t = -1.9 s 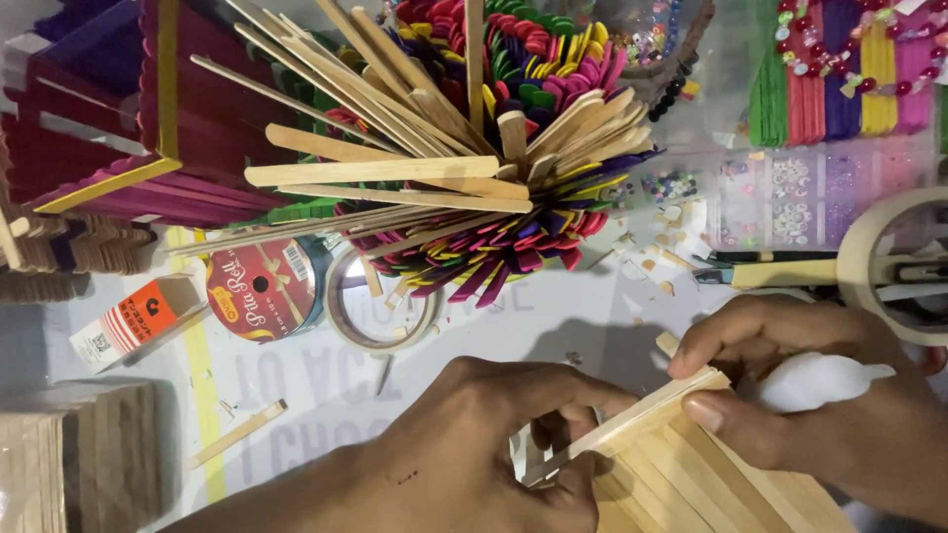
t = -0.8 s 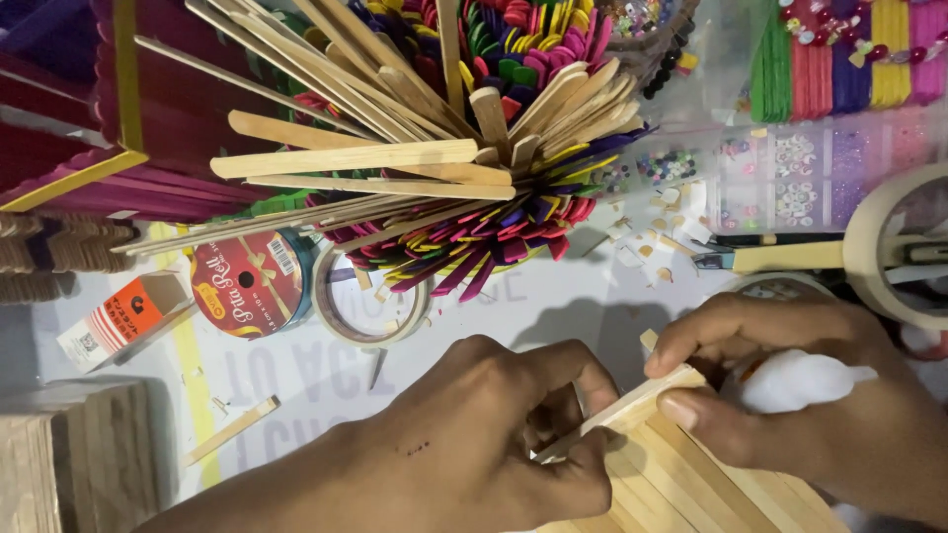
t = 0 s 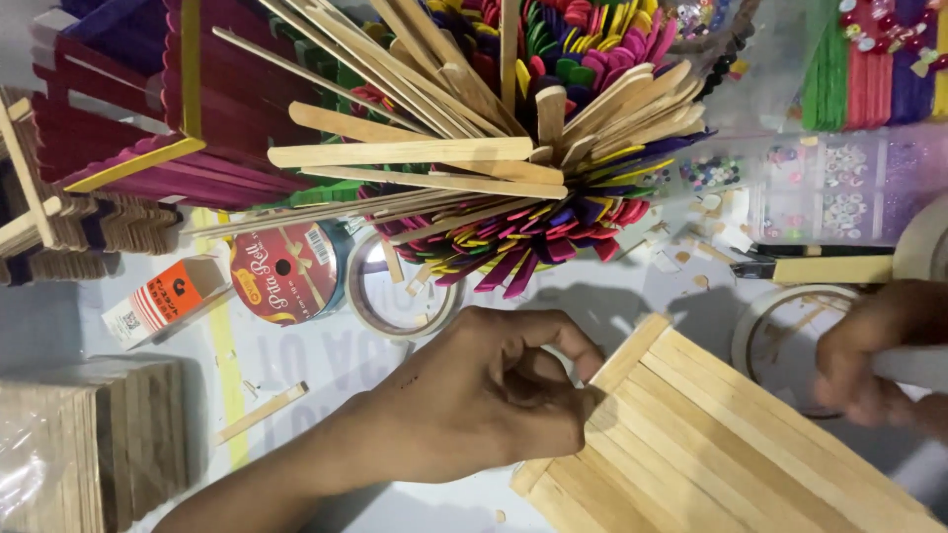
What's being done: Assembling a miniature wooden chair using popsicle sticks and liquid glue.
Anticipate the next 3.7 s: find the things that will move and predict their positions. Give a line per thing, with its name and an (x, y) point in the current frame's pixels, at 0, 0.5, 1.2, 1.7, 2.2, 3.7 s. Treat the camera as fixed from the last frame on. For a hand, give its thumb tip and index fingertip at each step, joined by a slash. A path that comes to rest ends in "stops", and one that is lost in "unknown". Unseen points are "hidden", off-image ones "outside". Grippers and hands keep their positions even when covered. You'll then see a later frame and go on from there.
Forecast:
miniature popsicle-stick chair: (696, 452) (696, 426) stops
small white glue bottle: (911, 367) (753, 437) (726, 420) (721, 429) (723, 432) (728, 434)
left hand: (597, 419)/(592, 402) (586, 412)/(591, 384) (592, 416)/(590, 383) (592, 412)/(594, 387) (597, 408)/(596, 387) (611, 401)/(602, 382)
right hand: (914, 375)/(836, 395) (796, 434)/(763, 391) (770, 441)/(729, 380) (772, 443)/(725, 390) (752, 464)/(726, 394) (756, 469)/(740, 401)

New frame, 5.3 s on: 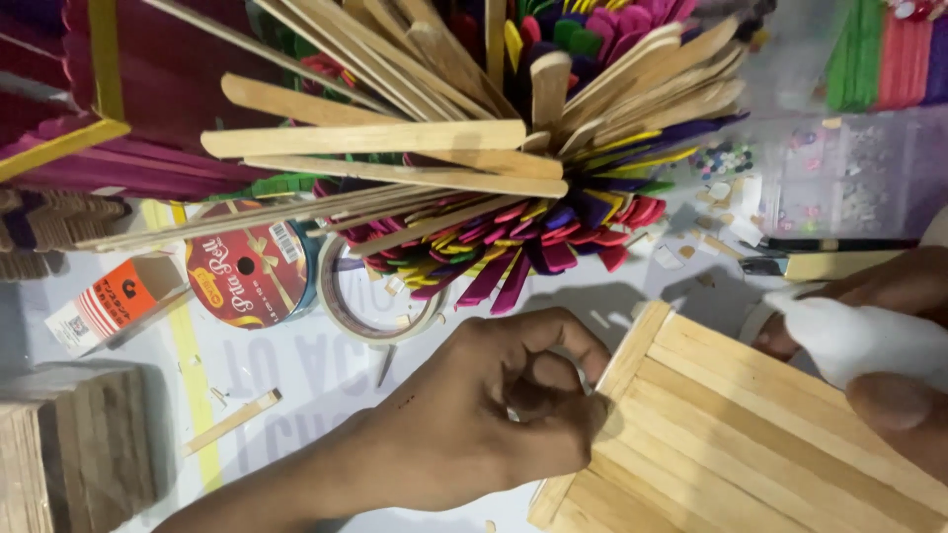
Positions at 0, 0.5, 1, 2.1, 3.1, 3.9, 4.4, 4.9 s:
miniature popsicle-stick chair: (726, 444) (721, 426) (701, 441) (712, 448) (756, 391) (757, 389) (742, 353) (722, 367)
small white glue bottle: hidden hidden hidden hidden hidden hidden (733, 439) (711, 435)
left hand: (600, 413)/(591, 406) (590, 394)/(591, 393) (593, 403)/(592, 408) (596, 415)/(607, 408) (586, 431)/(634, 302) (590, 405)/(592, 306) (588, 393)/(544, 355) (588, 398)/(523, 384)

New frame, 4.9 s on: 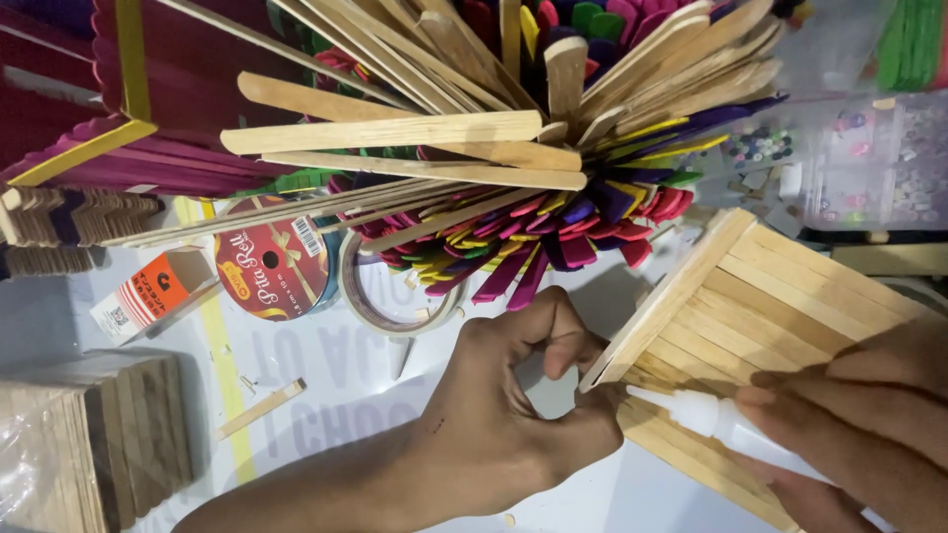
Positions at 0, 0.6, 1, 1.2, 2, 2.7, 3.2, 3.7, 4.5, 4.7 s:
miniature popsicle-stick chair: (763, 363) (757, 361) (750, 366) (742, 373) (739, 383) (747, 396) (762, 425) (755, 469) outside outside
small white glue bottle: (748, 434) (741, 431) (744, 410) (735, 417) (726, 430) (777, 428) hidden hidden (828, 264) (786, 289)
left hand: (615, 393)/(546, 377) (625, 391)/(570, 379) (626, 373)/(617, 363) (619, 374)/(603, 361) (619, 376)/(582, 381) (627, 376)/(579, 380) (628, 378)/(567, 379) (629, 423)/(563, 419) outside outside
right hand: (773, 447)/(748, 388) (765, 457)/(743, 395) (758, 428)/(739, 372) (748, 437)/(735, 378) (740, 435)/(736, 394) (775, 439)/(756, 361) unknown

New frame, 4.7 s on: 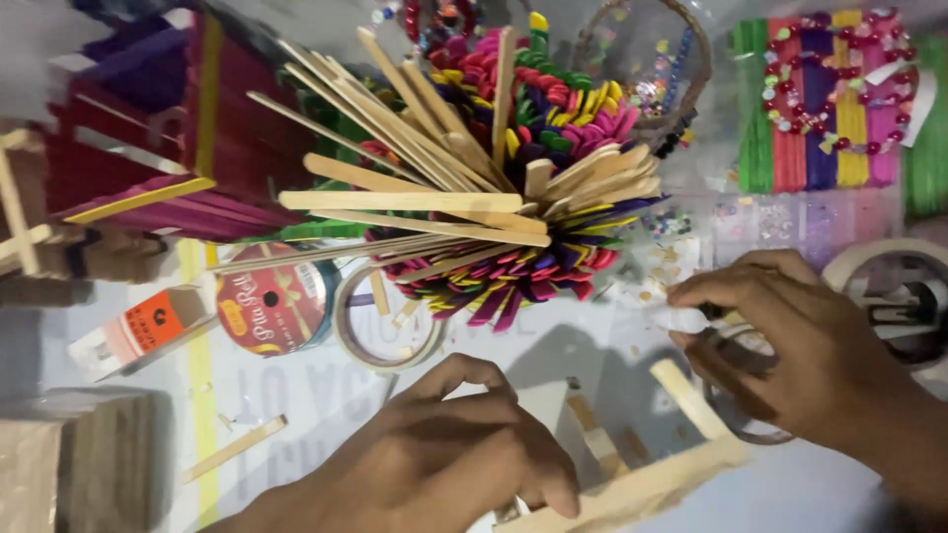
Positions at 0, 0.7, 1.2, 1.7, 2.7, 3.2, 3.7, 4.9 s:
miniature popsicle-stick chair: (630, 481) (588, 494) (599, 532) outside (608, 511) (607, 517) (585, 523) outside
small white glue bottle: (684, 318) hidden hidden (660, 356) stops
left hand: (537, 532)/(562, 499) outside/(560, 500) outside outside outside/(598, 480) (596, 524)/(611, 460) (618, 527)/(625, 495) outside/(611, 489)
right hand: (679, 344)/(680, 299) (705, 388)/(677, 294) (676, 531)/(640, 498) outside/(623, 494) (717, 519)/(672, 483) (687, 499)/(675, 472) (659, 527)/(636, 479) (639, 528)/(625, 477)

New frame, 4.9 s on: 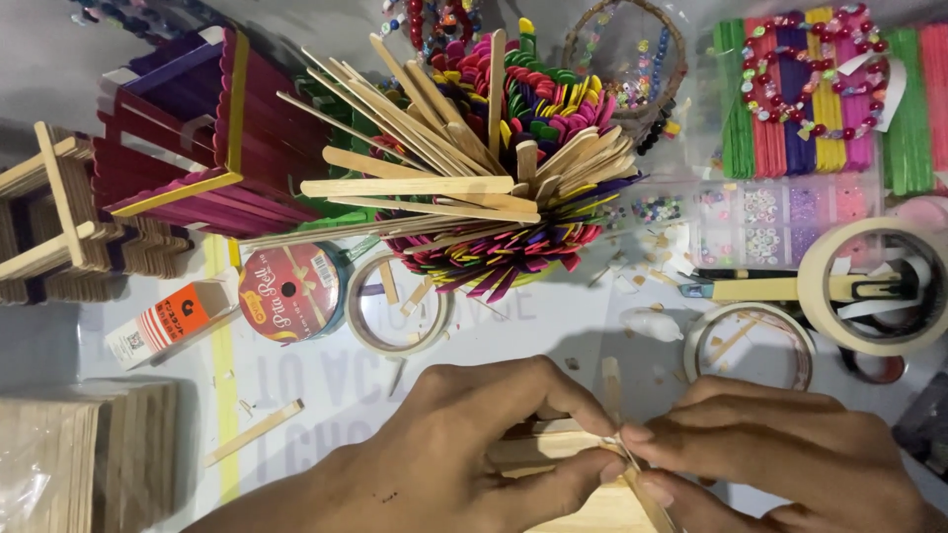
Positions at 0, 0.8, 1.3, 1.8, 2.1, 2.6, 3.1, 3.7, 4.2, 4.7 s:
miniature popsicle-stick chair: (585, 474) (564, 444) (574, 434) (579, 450) (589, 449) (593, 449) (579, 462) (572, 476) (578, 467) (648, 471)
left hand: (614, 463)/(601, 428) (574, 384)/(568, 341) (589, 413)/(574, 373) (593, 461)/(597, 386) (593, 519)/(578, 314) (587, 445)/(579, 416) (577, 421)/(557, 423) (596, 434)/(561, 435) (523, 435)/(569, 415) (553, 470)/(561, 445)
right hand: (630, 472)/(616, 424) (646, 409)/(634, 379) (652, 428)/(642, 398) (661, 460)/(667, 430) (699, 458)/(702, 416) (667, 419)/(671, 394) (659, 428)/(640, 385) (656, 439)/(650, 405) (673, 429)/(650, 389) (696, 415)/(675, 379)

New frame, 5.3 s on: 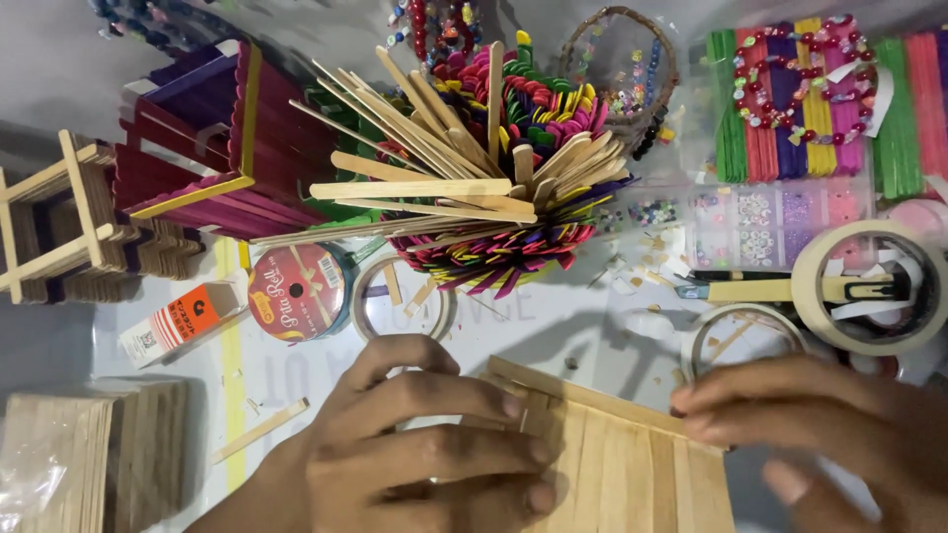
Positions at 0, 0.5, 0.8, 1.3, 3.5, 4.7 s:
miniature popsicle-stick chair: (607, 459) (606, 481) (610, 480) (486, 457) (534, 448) (534, 448)
small white glue bottle: (646, 324) (646, 324) (646, 324) (646, 324) (646, 324) (673, 371)
left hand: (558, 484)/(549, 493) (508, 527)/(558, 510) (532, 523)/(580, 514) (457, 491)/(476, 472) (343, 392)/(326, 384) (590, 366)/(648, 353)
right hand: (767, 460)/(692, 423) (726, 500)/(678, 442) (736, 472)/(672, 436) (807, 401)/(817, 313) (856, 357)/(899, 245) (655, 385)/(658, 345)

